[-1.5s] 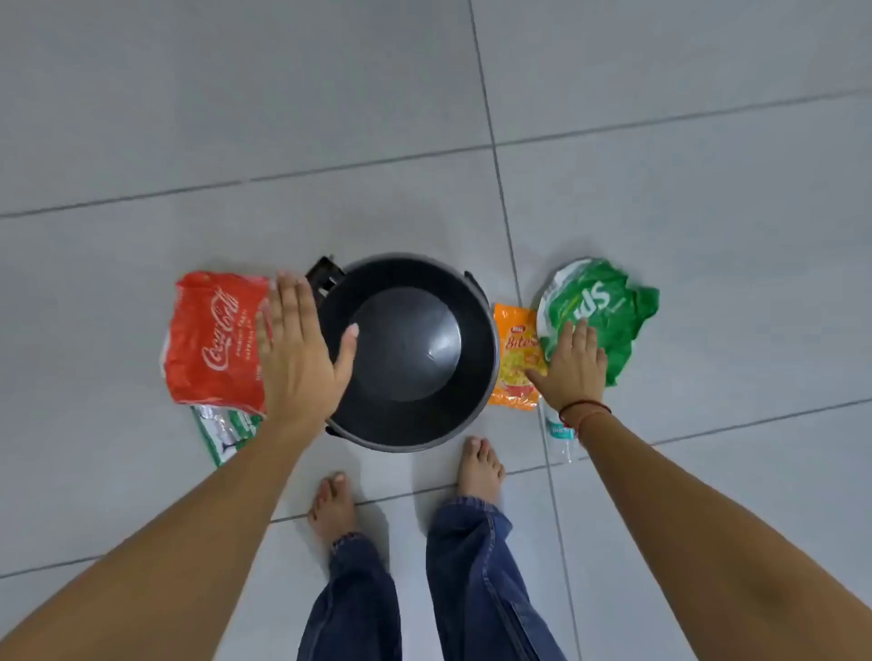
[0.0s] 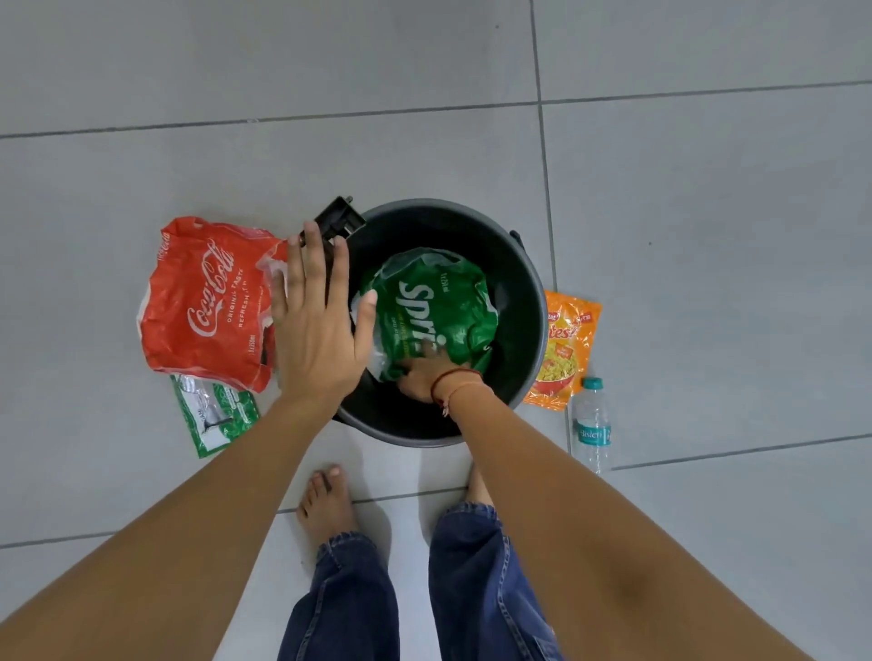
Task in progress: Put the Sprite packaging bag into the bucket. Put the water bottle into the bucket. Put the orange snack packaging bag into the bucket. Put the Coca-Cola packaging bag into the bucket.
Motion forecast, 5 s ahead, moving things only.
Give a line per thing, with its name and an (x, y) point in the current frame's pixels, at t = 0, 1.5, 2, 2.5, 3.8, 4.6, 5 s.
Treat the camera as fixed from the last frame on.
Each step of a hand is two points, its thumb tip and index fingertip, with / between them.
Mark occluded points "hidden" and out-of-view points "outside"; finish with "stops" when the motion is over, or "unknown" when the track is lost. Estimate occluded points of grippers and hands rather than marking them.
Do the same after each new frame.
green Sprite packaging bag: (431, 308) (371, 292) stops
orange snack bag: (561, 350) (561, 350) (570, 324) (598, 300) (361, 344) stops
small water bottle with teal label: hidden hidden hidden hidden (293, 362) (405, 305) (461, 334)
left hand: (368, 289)/(331, 238) (367, 288)/(333, 237) (368, 291)/(331, 239) (362, 285)/(334, 237) (326, 378)/(270, 366) (437, 348)/(394, 284) (434, 325)/(393, 263)
right hand: (398, 383)/(397, 358) (481, 278)/(527, 251) (511, 373)/(546, 343) (571, 343)/(593, 289) (472, 287)/(529, 229) (481, 281)/(529, 228) (482, 283)/(529, 229)

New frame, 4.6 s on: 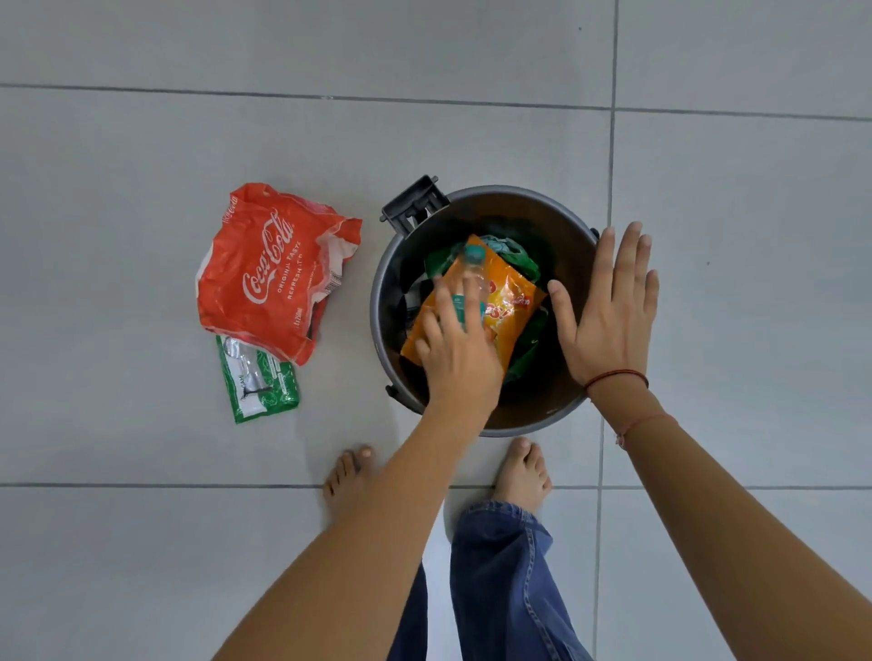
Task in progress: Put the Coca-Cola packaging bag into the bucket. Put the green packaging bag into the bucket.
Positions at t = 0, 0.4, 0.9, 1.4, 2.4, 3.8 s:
small water bottle with teal label: (470, 293) (518, 330) stops
red Coca-Cola packaging bag: (272, 270) (272, 270) (272, 270) (274, 254) (480, 268) (480, 268)
small green and silver packet: (259, 377) (259, 377) (259, 377) (259, 377) (259, 377) (467, 310)
left hand: (496, 339)/(463, 270) (503, 315)/(470, 248) (322, 350)/(278, 320) (323, 298)/(320, 318) (469, 292)/(469, 259) (485, 353)/(465, 291)

